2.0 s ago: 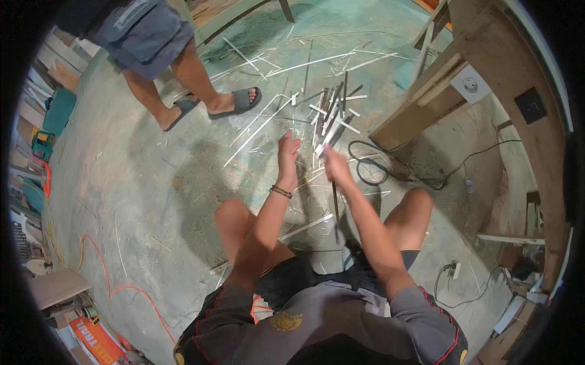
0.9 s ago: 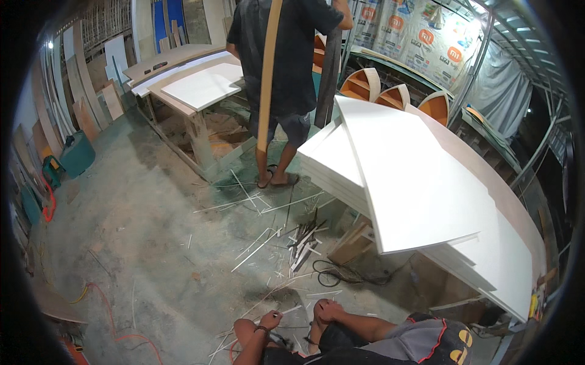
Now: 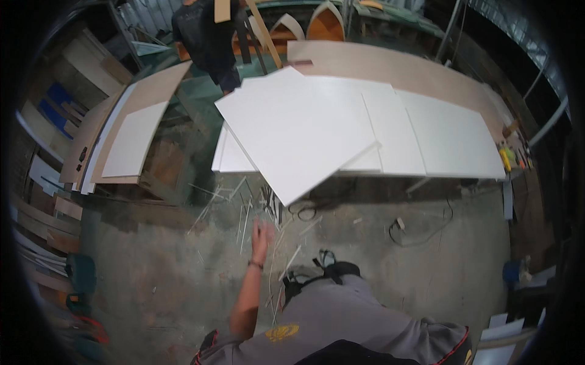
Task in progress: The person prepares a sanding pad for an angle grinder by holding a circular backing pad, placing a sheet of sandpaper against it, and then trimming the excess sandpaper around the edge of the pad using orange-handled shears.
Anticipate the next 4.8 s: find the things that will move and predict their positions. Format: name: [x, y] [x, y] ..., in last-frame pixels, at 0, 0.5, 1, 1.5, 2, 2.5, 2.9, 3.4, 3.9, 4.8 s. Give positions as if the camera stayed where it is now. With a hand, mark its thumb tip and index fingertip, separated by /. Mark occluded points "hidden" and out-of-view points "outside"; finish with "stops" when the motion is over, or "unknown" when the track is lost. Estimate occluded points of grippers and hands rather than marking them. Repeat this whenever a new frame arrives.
white laminated board: [294, 132] [291, 135] [320, 130] [329, 118] [329, 118] [329, 118] [329, 118] [329, 118] [329, 118] hidden
round grinder backing pad: hidden hidden hidden [514, 156] [514, 156] [514, 156] [514, 156] [514, 156] [514, 157] [529, 149]
left hand: [263, 224]/[258, 218] [275, 194]/[256, 187] [363, 179]/[359, 170] [425, 254]/[420, 256] [447, 233]/[446, 238] [486, 216]/[479, 219] [509, 194]/[505, 192] [514, 167]/[511, 156] [513, 163]/[510, 148] [526, 147]/[525, 149]
right hand: [365, 284]/[359, 292] [378, 299]/[367, 304] [410, 285]/[397, 287] [451, 260]/[445, 258] [473, 273]/[471, 275] [454, 280]/[454, 282] [508, 242]/[506, 244] [513, 212]/[510, 215] [519, 183]/[517, 185] [529, 146]/[526, 147]

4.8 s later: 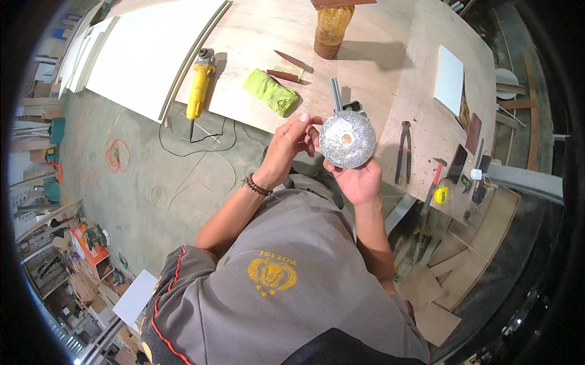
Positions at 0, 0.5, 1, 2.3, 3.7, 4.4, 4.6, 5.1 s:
round grinder backing pad: [346, 140] [373, 124] [337, 101] [315, 71] [309, 76] stops
red sandpaper sheet with printed backing: [288, 68] [288, 68] [292, 68] [277, 50] [293, 75] [303, 106] [312, 103] [297, 112]
left hand: [307, 115]/[325, 124] [312, 135]/[315, 134] [288, 75]/[290, 58] [282, 73]/[275, 38] [252, 56]/[265, 73] [300, 63]/[299, 72] [308, 66]/[308, 69] [298, 60]/[308, 75]
right hand: [376, 138]/[341, 123] [389, 139]/[374, 119] [353, 103]/[338, 93] [333, 60]/[317, 69] [343, 74]/[334, 69] [322, 138]/[317, 125] [341, 132]/[320, 124] [312, 158]/[305, 143]

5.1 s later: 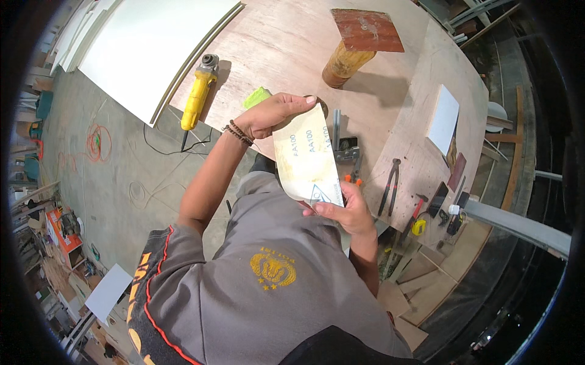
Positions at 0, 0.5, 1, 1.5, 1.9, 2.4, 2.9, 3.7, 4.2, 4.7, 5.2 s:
red sandpaper sheet with printed backing: [307, 157] [306, 147] [310, 152] [334, 144] [382, 179] [461, 165] [411, 179] [509, 252] [478, 201] [463, 205] [472, 231]
folded green cloth: [259, 99] [259, 99] [259, 99] [259, 99] [259, 99] [259, 99] [259, 99] [259, 99] [259, 99] [259, 99] [272, 113]
left hand: [314, 99]/[320, 114] [329, 93]/[320, 110] [328, 102]/[326, 114] [313, 108]/[314, 116] [331, 165]/[328, 155] [274, 148]/[273, 146] [285, 154]/[283, 150] [288, 158]/[287, 151] [295, 154]/[294, 147] [299, 152]/[297, 145] [287, 148]/[282, 110]
right hand: [316, 205]/[309, 187] [308, 190]/[293, 176] [296, 192]/[302, 178] [363, 160]/[355, 157] [406, 171]/[407, 168] [434, 174]/[438, 174] [427, 177]/[431, 172] [491, 227]/[495, 210] [477, 195]/[467, 186] [467, 192]/[460, 180] [473, 200]/[464, 188]

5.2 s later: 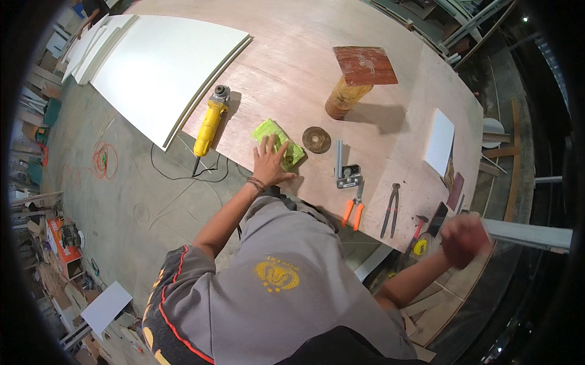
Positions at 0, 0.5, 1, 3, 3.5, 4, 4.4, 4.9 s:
red sandpaper sheet with printed backing: [468, 239] [494, 281] [490, 275] [356, 128] [298, 147] [270, 144] [263, 146] [261, 148]
folded green cloth: [279, 143] [268, 103] [264, 92] stops
left hand: [292, 176]/[287, 141] [273, 125]/[274, 103] [261, 138]/[252, 124] [232, 149]/[230, 143] [236, 149]/[234, 141] [257, 156]/[253, 135] [235, 149]/[234, 127] [253, 156]/[242, 128]
right hand: [467, 211]/[457, 201] [505, 251]/[500, 241] [493, 235]/[481, 242] [382, 127]/[371, 122] [318, 139]/[322, 139] [298, 136]/[299, 133] [304, 124]/[299, 126] [285, 137]/[288, 138]

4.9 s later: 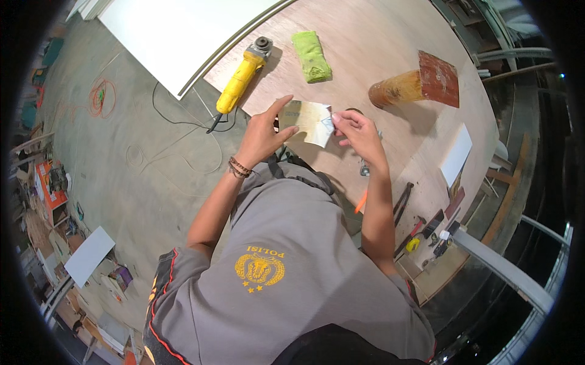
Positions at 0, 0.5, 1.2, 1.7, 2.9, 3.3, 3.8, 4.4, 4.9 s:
round grinder backing pad: [354, 112] [353, 118] [301, 103] [303, 107] [282, 117] stops
red sandpaper sheet with printed backing: [305, 122] [301, 117] [284, 119] [287, 118] [303, 114] [305, 114] [304, 113] [305, 113] [299, 110]
left hand: [296, 130]/[291, 95] [293, 131]/[289, 99] [286, 134]/[284, 102] [275, 131]/[269, 106] [269, 130]/[267, 108] [270, 131]/[268, 107] [269, 131]/[267, 107] [269, 131]/[267, 107] [272, 130]/[274, 109]
right hand: [336, 118]/[334, 118] [341, 125]/[361, 104] [317, 98]/[296, 101] [313, 104]/[304, 102] [281, 125]/[284, 111] stops

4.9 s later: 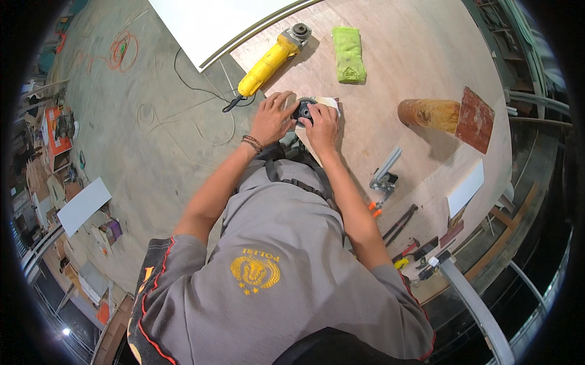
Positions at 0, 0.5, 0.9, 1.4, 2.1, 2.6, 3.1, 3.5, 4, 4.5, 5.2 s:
round grinder backing pad: [304, 111] [309, 110] [316, 121] [321, 140] [301, 150] [281, 169] [221, 176] [171, 179] [148, 192] [147, 185] [158, 196]
red sandpaper sheet with printed backing: [324, 108] [331, 106] [332, 123] [331, 133] [302, 137] [272, 160] [214, 164] [165, 184] [143, 202] [131, 178] [141, 199]
left hand: [292, 122]/[299, 101] [299, 103]/[291, 85] [314, 117]/[316, 110] [321, 135]/[319, 128] [282, 151]/[283, 141] [269, 168]/[262, 158] [206, 173]/[205, 168] [167, 183]/[165, 174] [140, 195]/[138, 184] [81, 202]/[119, 162] [133, 203]/[137, 191]
right hand: [303, 120]/[309, 107] [307, 118]/[314, 105] [334, 129]/[347, 113] [339, 141]/[341, 136] [321, 152]/[325, 147] [287, 167]/[286, 150] [219, 171]/[220, 160] [170, 175]/[169, 164] [146, 188]/[146, 178] [142, 172]/[146, 166] [152, 183]/[154, 183]

